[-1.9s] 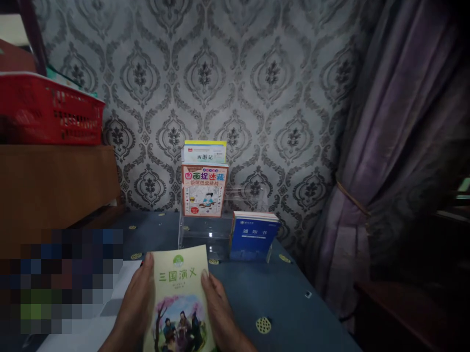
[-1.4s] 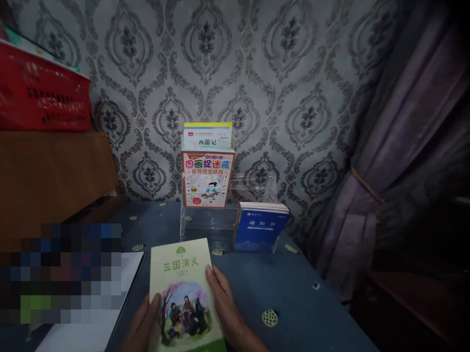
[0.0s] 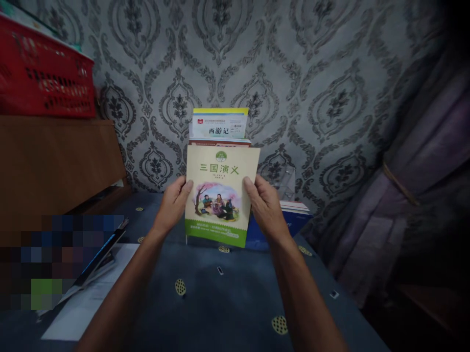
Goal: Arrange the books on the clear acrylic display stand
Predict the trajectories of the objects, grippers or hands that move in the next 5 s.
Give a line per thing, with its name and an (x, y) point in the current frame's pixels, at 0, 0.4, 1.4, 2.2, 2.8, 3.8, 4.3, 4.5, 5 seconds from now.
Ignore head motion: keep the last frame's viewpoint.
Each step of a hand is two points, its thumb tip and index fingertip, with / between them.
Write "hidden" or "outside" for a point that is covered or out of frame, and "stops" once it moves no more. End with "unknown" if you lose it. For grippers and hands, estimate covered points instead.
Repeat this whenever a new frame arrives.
cream and green illustrated book: (219, 198) (205, 244) (216, 176) (213, 184) (212, 197) stops
left hand: (195, 180)/(192, 191) (184, 234)/(191, 236) (195, 183)/(196, 186) (193, 190)/(191, 196) (191, 191)/(190, 194) (190, 191)/(190, 193) (191, 193)/(191, 193) (188, 199)/(189, 195) (182, 241)/(185, 233)
right hand: (243, 177)/(234, 179) (227, 236)/(220, 235) (231, 186)/(230, 182) (227, 194)/(224, 191) (229, 190)/(227, 195) (230, 196)/(228, 199) (221, 209)/(218, 187) (213, 220)/(206, 203) (207, 234)/(202, 221)

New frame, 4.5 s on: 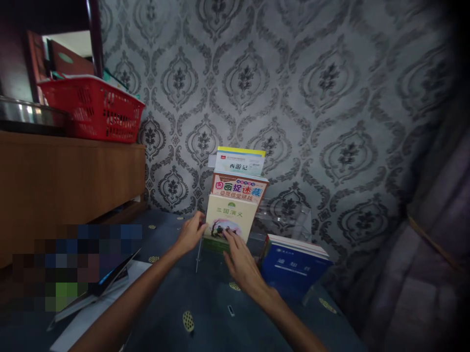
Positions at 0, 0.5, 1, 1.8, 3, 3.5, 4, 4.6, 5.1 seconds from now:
white booklet with gray lines: (107, 305) (107, 305) (105, 309) (107, 319) outside (198, 293) (201, 304) (196, 316) (208, 306)
left hand: (205, 224)/(206, 220) (194, 267)/(198, 259) (150, 305)/(143, 281) (118, 333)/(131, 308) (172, 316)/(178, 294) (163, 290)/(172, 299) (180, 311)/(187, 315) (182, 276)/(187, 278) (189, 304)/(193, 297)
right hand: (228, 250)/(222, 231) (220, 264)/(216, 249) (212, 292)/(208, 284) (188, 331)/(178, 325) (190, 347)/(176, 349) (211, 317)/(204, 310) (212, 317)/(205, 304) (209, 326)/(200, 319) (223, 312)/(211, 297)

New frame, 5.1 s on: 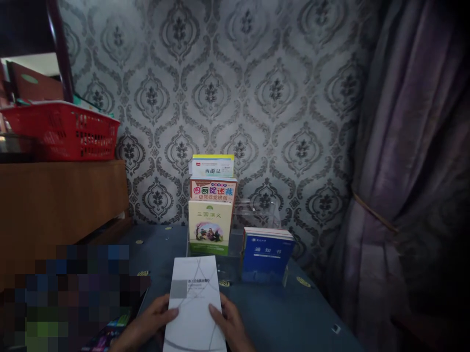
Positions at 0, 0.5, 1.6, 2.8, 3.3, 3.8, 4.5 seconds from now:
white booklet with gray lines: (195, 303) (194, 306) (198, 309) (186, 339) stops
red and black glossy magazine: (114, 318) (114, 318) (114, 318) (114, 318) (97, 337) (96, 330) (133, 319)
left hand: (179, 307)/(184, 301) (210, 199)/(213, 191) (209, 183)/(210, 184) (194, 201)/(198, 198) (144, 308)/(147, 290) (134, 321)/(139, 297) (140, 309)/(152, 284)
right hand: (210, 306)/(200, 296) (205, 317)/(201, 300) (211, 306)/(199, 307) (217, 306)/(212, 298) (212, 307)/(206, 303) (205, 323)/(199, 315) (194, 335)/(187, 322)

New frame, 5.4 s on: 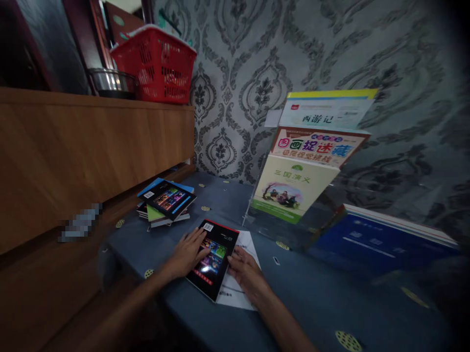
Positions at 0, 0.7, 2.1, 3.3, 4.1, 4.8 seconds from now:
red and black glossy magazine: (211, 258) (211, 259) (221, 257) (266, 234) (264, 255) (247, 273)
left hand: (207, 251)/(208, 235) (184, 223)/(189, 217) (216, 230)/(215, 220) (249, 239)/(247, 233) (249, 234)/(255, 226) (236, 245)/(233, 235)
right hand: (225, 255)/(227, 247) (231, 251)/(233, 243) (239, 258)/(240, 249) (255, 255)/(248, 256) (276, 244)/(272, 235) (247, 248)/(246, 235)

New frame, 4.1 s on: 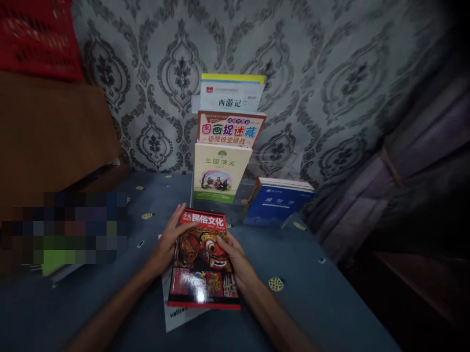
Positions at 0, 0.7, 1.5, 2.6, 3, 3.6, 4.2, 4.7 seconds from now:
red and black glossy magazine: (204, 258) (194, 282) (193, 268) (220, 187) (225, 164) (223, 168) (217, 180) (219, 178)
left hand: (191, 234)/(197, 221) (181, 250)/(179, 236) (179, 253)/(181, 240) (204, 169)/(200, 158) (209, 148)/(206, 136) (207, 153)/(205, 142) (199, 171)/(201, 165) (199, 157)/(198, 159)
right hand: (216, 234)/(213, 224) (192, 250)/(190, 234) (192, 296)/(195, 257) (235, 179)/(233, 173) (241, 159)/(241, 154) (237, 165)/(238, 154) (235, 176)/(233, 173) (243, 155)/(241, 154)

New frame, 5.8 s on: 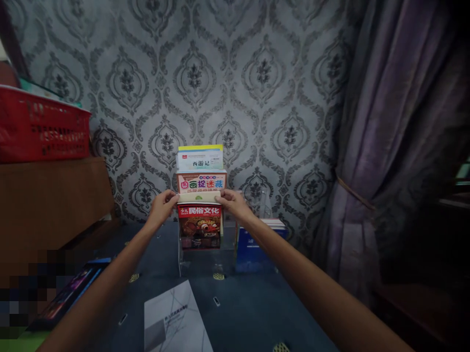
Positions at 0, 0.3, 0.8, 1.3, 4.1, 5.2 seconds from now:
left hand: (180, 196)/(178, 200) (182, 197)/(178, 201) (180, 213)/(182, 213) (176, 200)/(177, 201) (187, 179)/(187, 183) (184, 183)/(180, 184)
right hand: (215, 197)/(218, 200) (216, 198)/(217, 201) (213, 224)/(213, 214) (216, 223)/(217, 207) (217, 156)/(214, 165) (227, 166)/(224, 168)

